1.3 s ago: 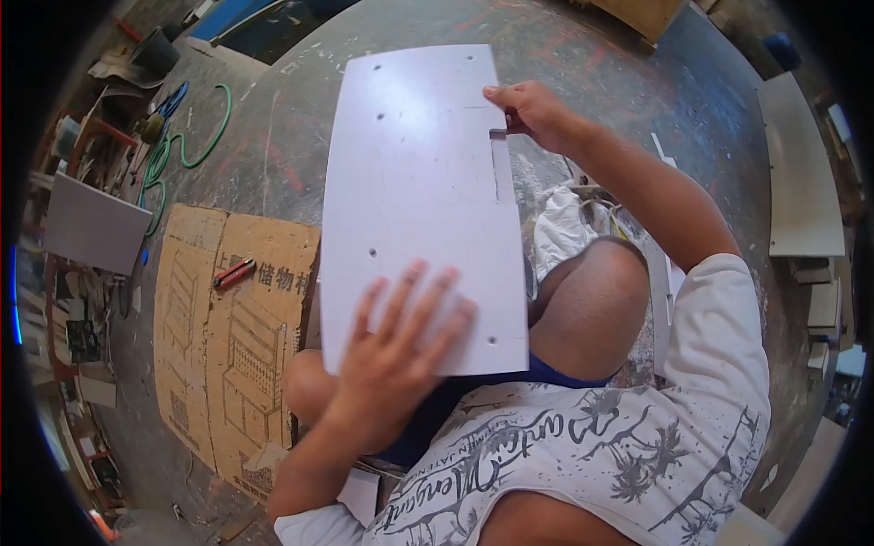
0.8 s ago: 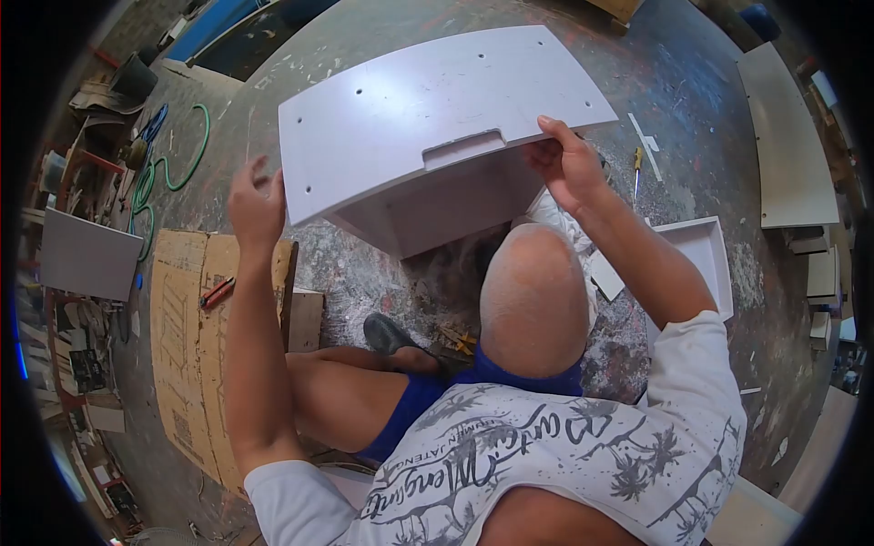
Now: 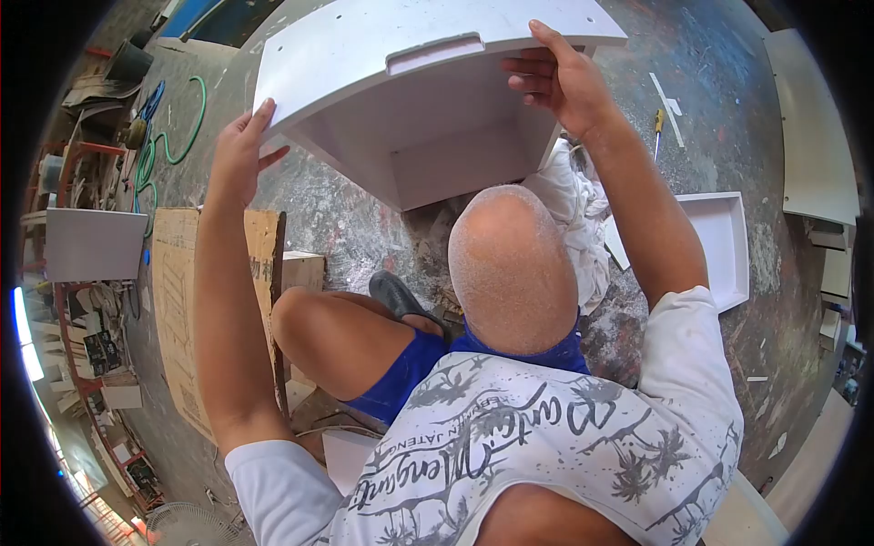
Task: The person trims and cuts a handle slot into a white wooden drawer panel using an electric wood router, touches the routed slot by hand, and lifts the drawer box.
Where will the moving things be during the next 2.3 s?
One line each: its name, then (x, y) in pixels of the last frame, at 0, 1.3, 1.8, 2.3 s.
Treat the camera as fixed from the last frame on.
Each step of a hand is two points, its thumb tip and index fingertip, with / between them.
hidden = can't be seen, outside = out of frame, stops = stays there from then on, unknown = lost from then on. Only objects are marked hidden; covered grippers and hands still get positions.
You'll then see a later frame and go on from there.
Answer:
white wooden drawer box with handle slot: (426, 89) (412, 73) (409, 61) (407, 59)
left hand: (268, 100)/(281, 108) (262, 85)/(279, 91) (266, 34)/(277, 44) (264, 37)/(277, 43)
right hand: (526, 36)/(515, 53) (462, 9)/outside outside outside

